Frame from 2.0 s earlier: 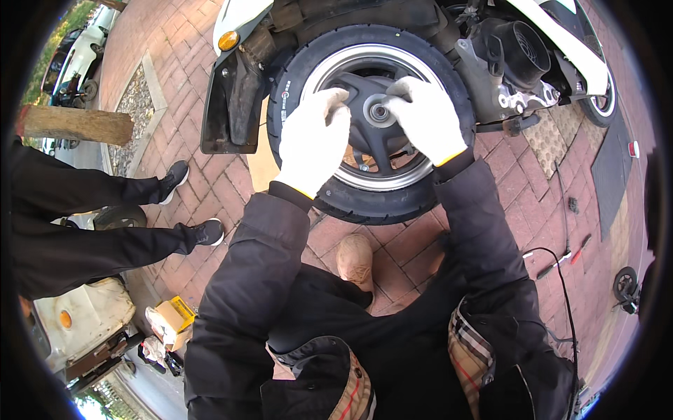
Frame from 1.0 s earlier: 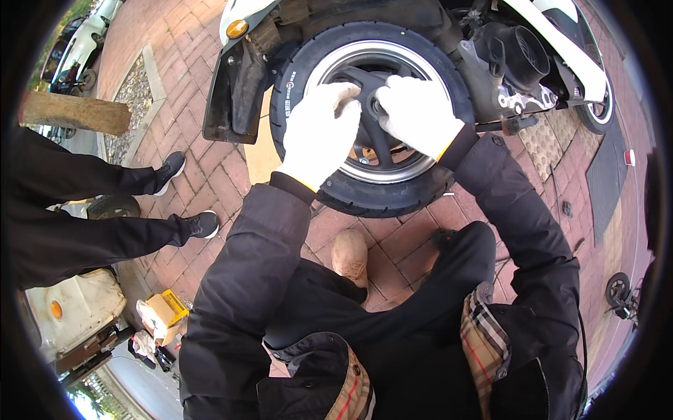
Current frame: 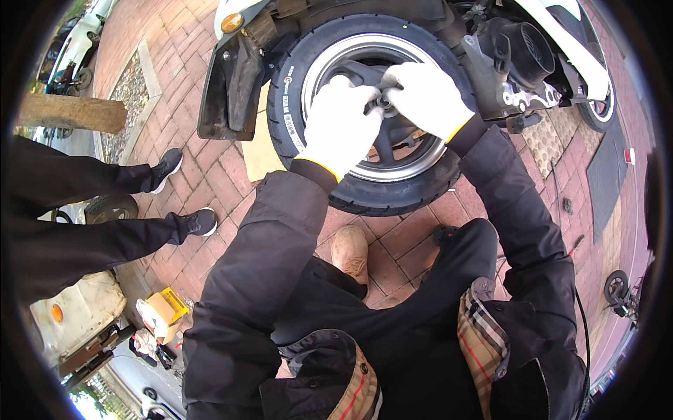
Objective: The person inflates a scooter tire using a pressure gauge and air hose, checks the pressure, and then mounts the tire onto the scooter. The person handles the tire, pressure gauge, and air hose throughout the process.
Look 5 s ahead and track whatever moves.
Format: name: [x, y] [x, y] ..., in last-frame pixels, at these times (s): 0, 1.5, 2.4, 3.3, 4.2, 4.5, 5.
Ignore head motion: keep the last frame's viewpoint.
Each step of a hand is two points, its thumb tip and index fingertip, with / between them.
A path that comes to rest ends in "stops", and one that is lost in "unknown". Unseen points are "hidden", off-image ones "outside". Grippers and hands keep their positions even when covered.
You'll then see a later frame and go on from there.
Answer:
small metal axle nut: [383, 101] [385, 99] [401, 95] [392, 92] [397, 96] [404, 96] [385, 100]
left hand: [378, 110]/[374, 95] [382, 109]/[384, 92] [318, 85]/[320, 76] [374, 99]/[379, 81] [388, 95]/[392, 90] [323, 70]/[328, 66] [329, 69]/[333, 67]
right hand: [391, 92]/[387, 84] [395, 107]/[391, 99] [404, 104]/[401, 87] [397, 97]/[397, 74] [399, 110]/[398, 84] [406, 102]/[402, 85] [396, 107]/[385, 91]

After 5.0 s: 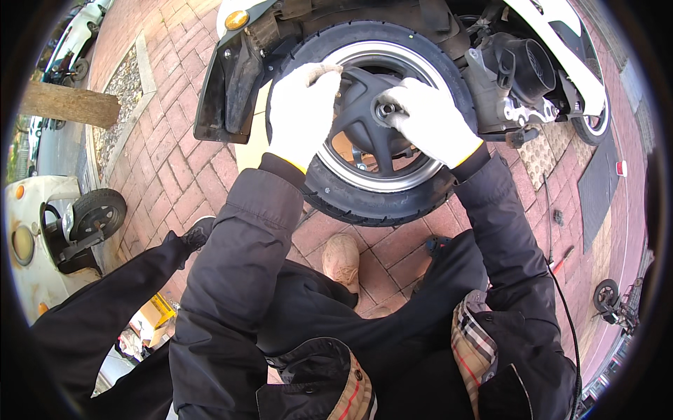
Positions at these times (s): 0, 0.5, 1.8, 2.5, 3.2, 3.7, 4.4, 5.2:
scooter wheel with black tire: [379, 118] [378, 118] [378, 118] [378, 117] [360, 109] stops
left hand: [333, 75]/[337, 73] [333, 73]/[337, 70] [336, 75]/[341, 72] [294, 82]/[272, 68] [290, 99]/[263, 99] stops
right hand: [398, 116]/[387, 100] [396, 115]/[392, 101] [389, 118]/[389, 104] [388, 117]/[397, 106] [371, 105]/[378, 98] [376, 104]/[381, 100] [375, 104]/[381, 103] [370, 105]/[374, 105]

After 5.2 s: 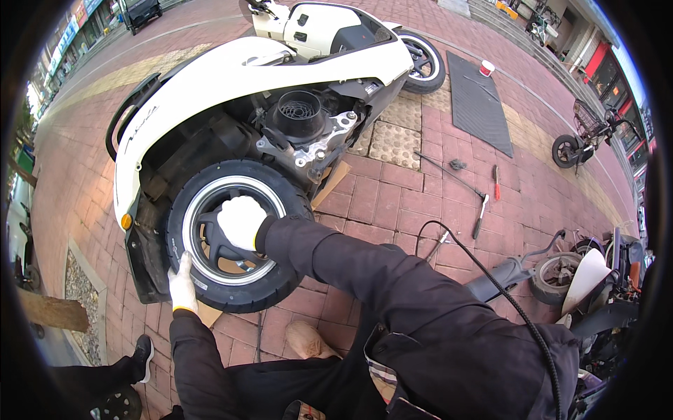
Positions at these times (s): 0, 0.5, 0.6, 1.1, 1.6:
left hand: [185, 252]/[173, 264] [189, 247]/[177, 257] [188, 248]/[177, 258] [181, 257]/[187, 259] [192, 272]/[176, 273]
right hand: [228, 228]/[232, 226] [343, 191]/[350, 175] [388, 189]/[391, 188] [422, 235]/[411, 226] [420, 304]/[419, 297]

